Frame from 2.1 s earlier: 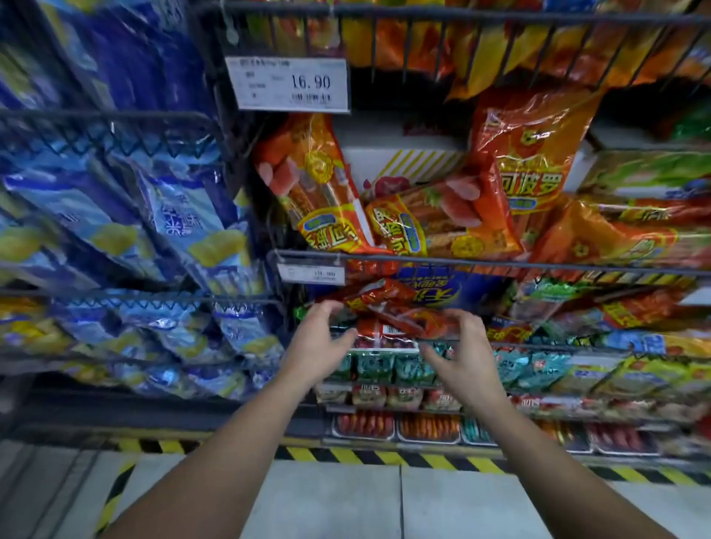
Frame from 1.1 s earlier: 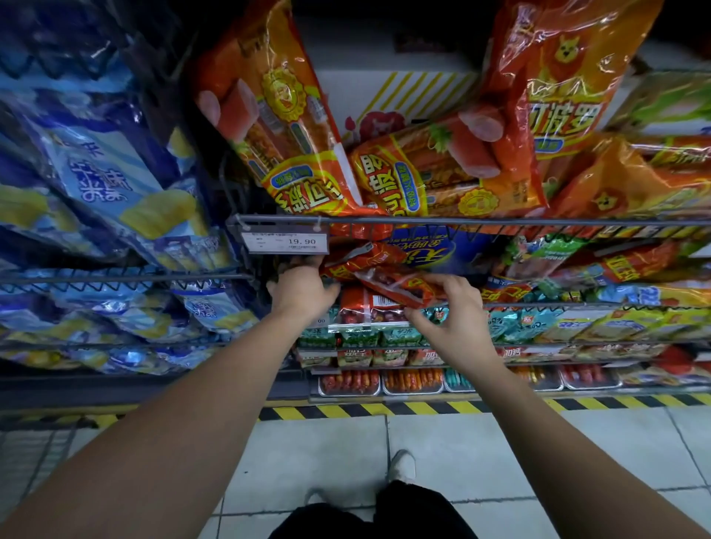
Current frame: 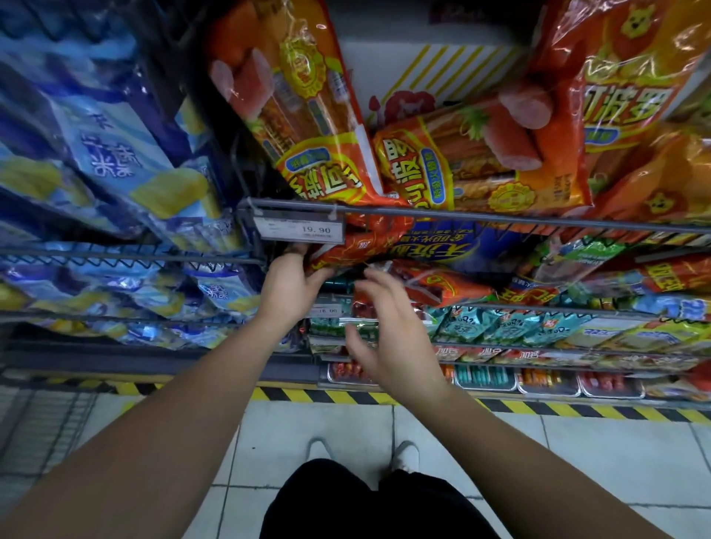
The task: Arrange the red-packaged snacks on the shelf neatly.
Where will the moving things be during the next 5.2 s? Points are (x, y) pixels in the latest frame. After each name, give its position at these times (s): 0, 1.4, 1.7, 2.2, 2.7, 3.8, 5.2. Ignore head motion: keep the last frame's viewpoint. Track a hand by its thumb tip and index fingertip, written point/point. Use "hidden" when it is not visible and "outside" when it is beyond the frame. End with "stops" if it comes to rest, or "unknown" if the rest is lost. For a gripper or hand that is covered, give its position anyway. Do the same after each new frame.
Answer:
red sausage pack: (353, 247) (325, 254) (319, 258) (324, 258) (321, 259) stops
red sausage pack: (438, 286) (438, 286) (438, 286) (438, 286) (438, 286) (438, 286) (477, 263)
red sausage pack with green end: (363, 304) (363, 304) (363, 304) (363, 304) (363, 304) (363, 304) (398, 271)
left hand: (332, 267)/(318, 250) (307, 262)/(308, 253) (301, 254)/(306, 252) (298, 244)/(301, 246) (320, 283)/(298, 264) (353, 332)/(349, 283) (396, 264)/(385, 269)
right hand: (347, 323)/(355, 283) (347, 251)/(365, 249) (348, 246)/(355, 252) (349, 239)/(356, 253) (349, 232)/(356, 257) (438, 316)/(450, 289) (472, 268)/(490, 245)

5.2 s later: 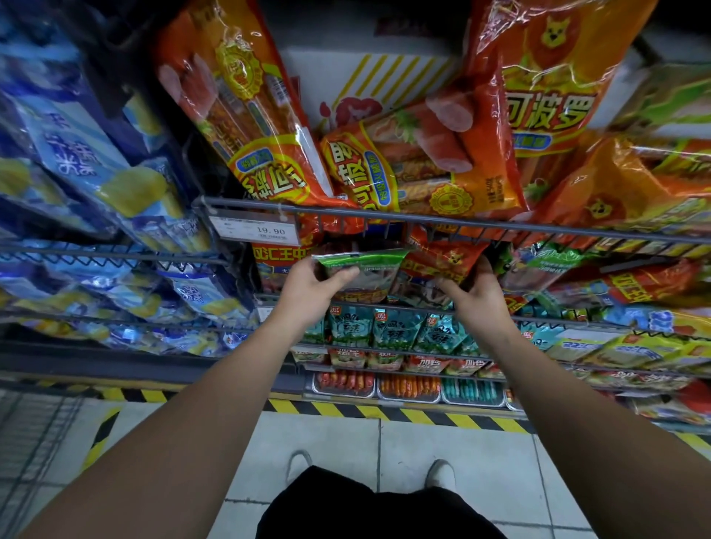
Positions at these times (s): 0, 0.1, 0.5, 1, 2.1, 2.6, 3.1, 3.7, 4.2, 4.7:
red sausage pack: (435, 268) (436, 269) (439, 265) (439, 267) (442, 255) stops
red sausage pack with green end: (362, 275) (362, 274) (363, 270) (367, 269) (394, 301) (379, 311) (396, 313) (397, 315) (373, 306) (369, 283)
left hand: (357, 267)/(349, 272) (353, 266)/(341, 284) (351, 256)/(326, 274) (355, 251)/(338, 253) (358, 263)/(347, 270) (311, 295)/(325, 295) (326, 320)/(298, 316) (387, 342)/(385, 292) (370, 331)/(359, 297) (363, 302)/(350, 273)
right hand: (436, 274)/(456, 252) (438, 272)/(461, 250) (449, 258)/(470, 240) (448, 265)/(469, 247) (419, 354)/(426, 313) (422, 328)/(433, 298) (431, 302)/(445, 281) (396, 315)/(397, 273) (402, 310)/(427, 239) (381, 301)/(390, 276)

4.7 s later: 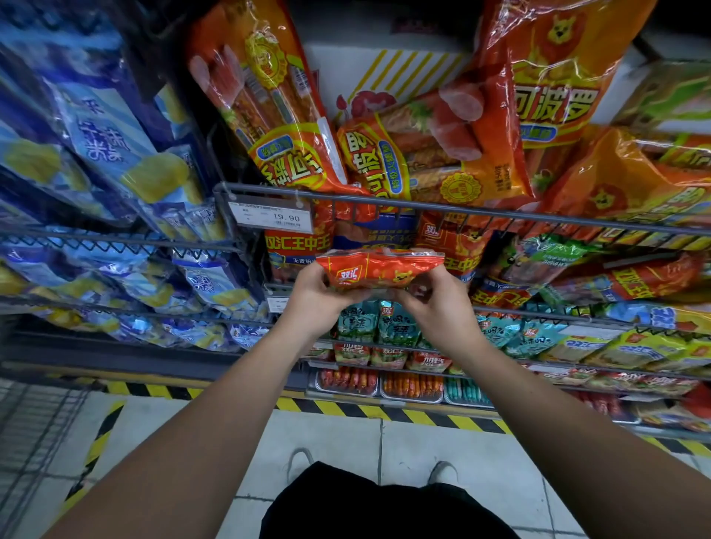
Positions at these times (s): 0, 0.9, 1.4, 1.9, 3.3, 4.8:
red sausage pack with green end: (379, 270) (373, 245) (372, 245) (373, 251) stops
red sausage pack with green end: (526, 264) (526, 264) (526, 264) (526, 264) (553, 286) (535, 325)
left hand: (372, 290)/(360, 262) (351, 243)/(351, 251) (350, 239)/(352, 261) (347, 264)/(344, 278) (513, 309)/(478, 281) (518, 324)/(492, 290)
right hand: (390, 289)/(399, 264) (394, 259)/(397, 276) (391, 258)/(394, 285) (451, 285)/(448, 287) (554, 294)/(563, 274) (603, 329)/(604, 300)

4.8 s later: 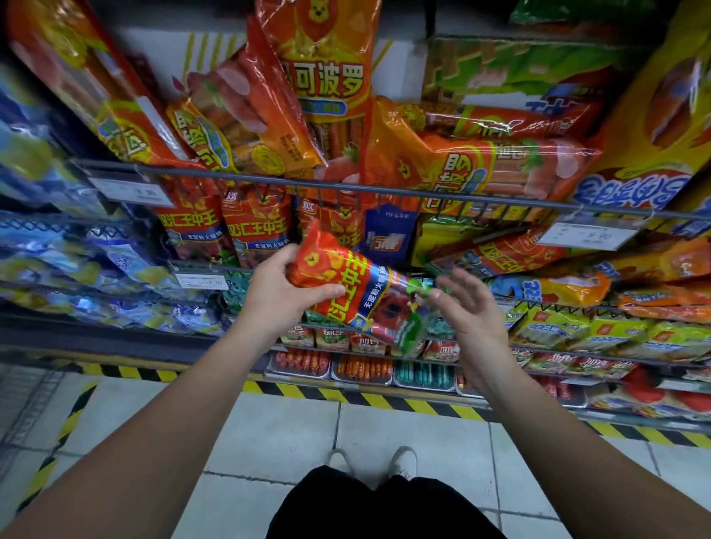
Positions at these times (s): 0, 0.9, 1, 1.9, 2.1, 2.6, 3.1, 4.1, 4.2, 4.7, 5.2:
red sausage pack with green end: (361, 289) (373, 294) (377, 290) (404, 244) (395, 242) (380, 237) stops
left hand: (346, 288)/(325, 257) (353, 277)/(344, 238) (356, 286)/(350, 246) (390, 262)/(383, 241) (387, 256)/(377, 248) (383, 248)/(368, 254) (374, 250)/(354, 270) (392, 273)/(378, 285) (410, 277)/(397, 279) (494, 268)/(475, 222) (500, 261)/(476, 230)
right hand: (427, 293)/(446, 270) (395, 291)/(394, 271) (398, 287)/(398, 268) (417, 258)/(413, 244) (409, 244)/(412, 237) (405, 229)/(419, 227) (398, 232)/(405, 245) (428, 267)/(432, 249) (447, 277)/(450, 258) (526, 297)/(537, 279) (523, 296)/(531, 276)

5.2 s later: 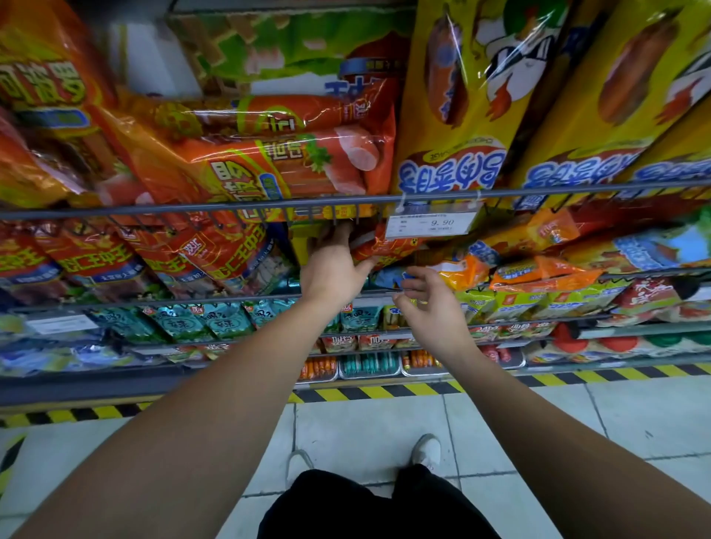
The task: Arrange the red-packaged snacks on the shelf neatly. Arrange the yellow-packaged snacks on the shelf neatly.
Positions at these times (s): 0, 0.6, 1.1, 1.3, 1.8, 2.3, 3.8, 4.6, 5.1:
red sausage pack: (383, 247) (317, 249) (295, 245) (296, 243) (290, 243) (285, 251) stops
yellow-orange sausage pack with blue label: (439, 275) (439, 275) (439, 275) (439, 275) (439, 275) (439, 275) (449, 270) (380, 253) (366, 247)
left hand: (374, 254)/(349, 224) (315, 254)/(302, 259) (289, 239)/(278, 239) (290, 236)/(274, 240) (280, 243)/(267, 255) (278, 261)/(264, 291) (437, 286)/(430, 242) (385, 264)/(372, 265) (373, 248)/(350, 237)
right hand: (396, 290)/(407, 266) (340, 285)/(358, 251) (313, 274)/(332, 217) (316, 271)/(336, 218) (303, 285)/(320, 260) (329, 289)/(346, 253) (456, 308)/(451, 290) (402, 271)/(423, 241) (382, 258)/(398, 265)

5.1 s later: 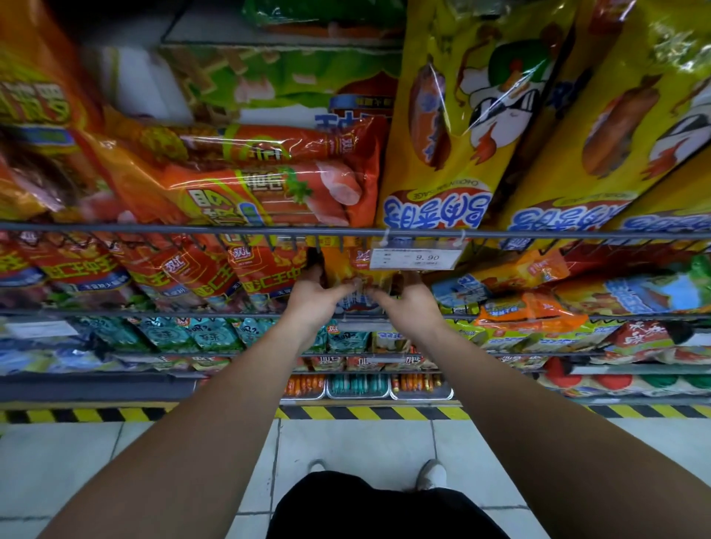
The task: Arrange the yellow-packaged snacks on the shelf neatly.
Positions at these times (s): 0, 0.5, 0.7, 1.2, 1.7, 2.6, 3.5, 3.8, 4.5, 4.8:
yellow-orange sausage pack with blue label: (500, 276) (500, 276) (500, 276) (500, 276) (500, 276) (512, 274) (470, 279) (450, 276) (442, 281) (444, 278)
left hand: (360, 274)/(339, 261) (359, 275)/(337, 267) (350, 276)/(342, 266) (345, 276)/(341, 279) (354, 306)/(336, 298) (466, 287)/(449, 253) (447, 295)/(425, 283) (433, 297)/(414, 307) (414, 289)/(413, 303) (413, 289)/(414, 314)
right hand: (369, 285)/(386, 292) (370, 285)/(382, 272) (367, 284)/(383, 274) (364, 283)/(387, 282) (394, 318)/(408, 304) (532, 328)/(541, 342) (535, 276)/(543, 270) (484, 281)/(504, 296) (470, 266)/(469, 275) (478, 256)/(472, 253)

